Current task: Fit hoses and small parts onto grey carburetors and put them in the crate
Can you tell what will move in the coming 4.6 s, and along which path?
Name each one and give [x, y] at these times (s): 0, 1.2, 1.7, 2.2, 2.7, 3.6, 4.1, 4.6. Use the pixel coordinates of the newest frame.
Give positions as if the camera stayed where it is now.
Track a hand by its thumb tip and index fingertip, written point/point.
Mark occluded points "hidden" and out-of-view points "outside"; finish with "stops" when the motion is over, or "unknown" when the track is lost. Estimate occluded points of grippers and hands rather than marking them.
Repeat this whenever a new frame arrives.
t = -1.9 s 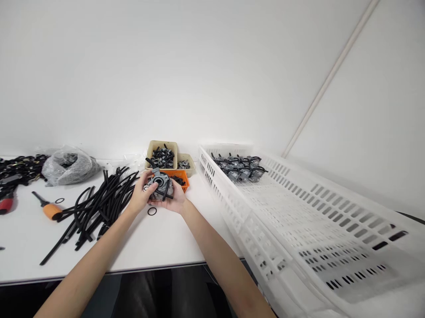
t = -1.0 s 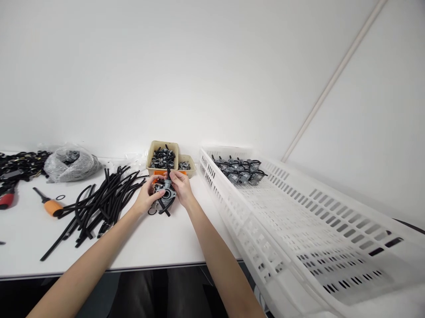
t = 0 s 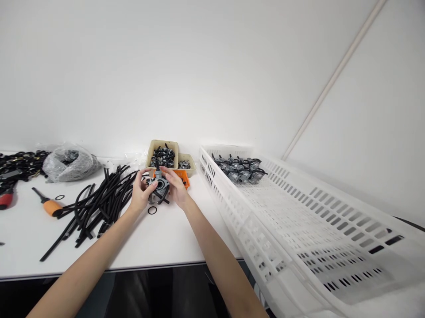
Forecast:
left hand: [158, 181]/[152, 171] [145, 175]/[150, 172] stops
right hand: [167, 173]/[162, 167] [159, 180]/[156, 173] [159, 182]/[156, 171] [159, 184]/[156, 174] [159, 183]/[159, 174] [159, 183]/[163, 175] stops

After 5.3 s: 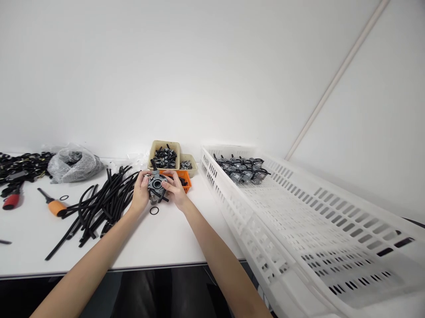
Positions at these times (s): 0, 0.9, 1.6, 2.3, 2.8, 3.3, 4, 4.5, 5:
grey carburetor with black hoses: [157, 186] [157, 186] [157, 187] [157, 187] [174, 180] [178, 179] [176, 179] [175, 179] [165, 182]
left hand: [147, 176]/[152, 177] [147, 175]/[152, 180] [146, 176]/[153, 179] [148, 175]/[153, 176] [169, 191]/[160, 170] [167, 188]/[162, 179] [164, 186]/[161, 182] [165, 189]/[160, 180] [169, 195]/[162, 175]
right hand: [162, 183]/[165, 175] [162, 182]/[165, 176] [161, 182]/[164, 176] [163, 180]/[166, 171] [186, 168]/[174, 167] [191, 169]/[176, 167] [189, 168]/[173, 167] [187, 167]/[177, 165] [173, 171]/[170, 164]

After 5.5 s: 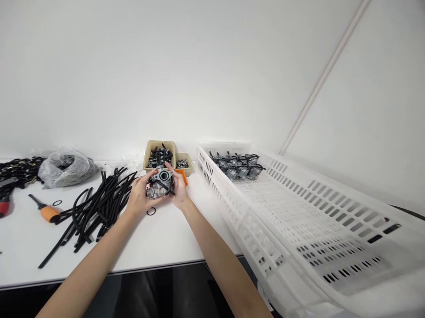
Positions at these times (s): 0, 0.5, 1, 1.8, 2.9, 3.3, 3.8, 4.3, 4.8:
right hand: [172, 171]/[165, 162] [171, 170]/[166, 161] [171, 170]/[163, 165] [171, 173]/[162, 166] [168, 182]/[162, 167] [167, 184]/[162, 167] stops

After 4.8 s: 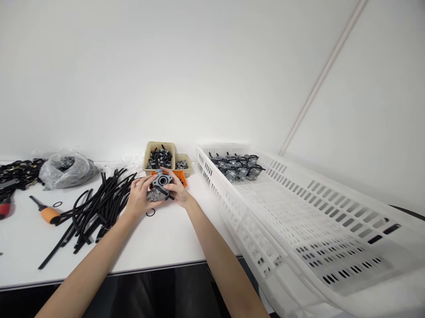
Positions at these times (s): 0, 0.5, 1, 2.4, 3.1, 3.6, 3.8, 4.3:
right hand: [163, 187]/[161, 169] [163, 186]/[161, 169] [163, 185]/[163, 170] [164, 179]/[164, 171] stops

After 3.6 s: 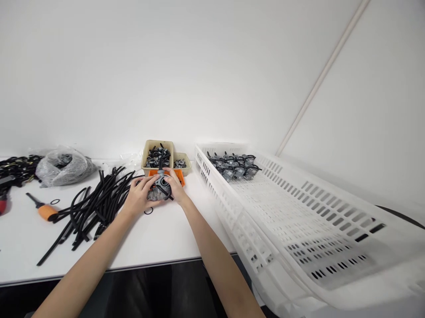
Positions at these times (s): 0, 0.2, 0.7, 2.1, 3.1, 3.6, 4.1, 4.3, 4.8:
grey carburetor with black hoses: [160, 187] [159, 187] [159, 186] [167, 227] [166, 223] [169, 220] stops
left hand: [161, 196]/[159, 175] [161, 197]/[158, 176] [158, 197]/[157, 176] [168, 246]/[163, 215] [163, 237]/[159, 210] [117, 215]/[141, 208] [134, 215]/[134, 215] [133, 217]/[127, 227] [113, 240]/[127, 229]
right hand: [164, 177]/[161, 169] [163, 178]/[161, 170] [163, 178]/[160, 169] [168, 233]/[173, 205] [173, 233]/[184, 203] [172, 226]/[185, 201] [172, 224]/[185, 202] stops

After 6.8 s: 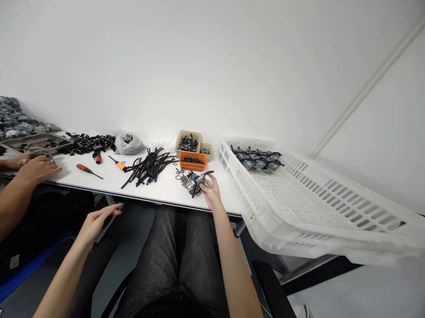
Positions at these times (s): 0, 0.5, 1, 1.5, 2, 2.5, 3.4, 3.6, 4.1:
left hand: [116, 207]/[116, 211] [136, 217]/[129, 194] [193, 188]/[187, 169] [183, 179]/[183, 177] [193, 194]/[187, 175] [192, 197]/[188, 173] [189, 186]/[181, 185] [189, 186]/[183, 187] [189, 189]/[181, 192]
right hand: [199, 185]/[207, 174] [201, 186]/[207, 175] [201, 188]/[207, 175] [202, 188]/[207, 175] [204, 183]/[207, 176] [207, 182]/[211, 182] [206, 180]/[206, 180] [206, 180]/[206, 180] [214, 178]/[206, 179]

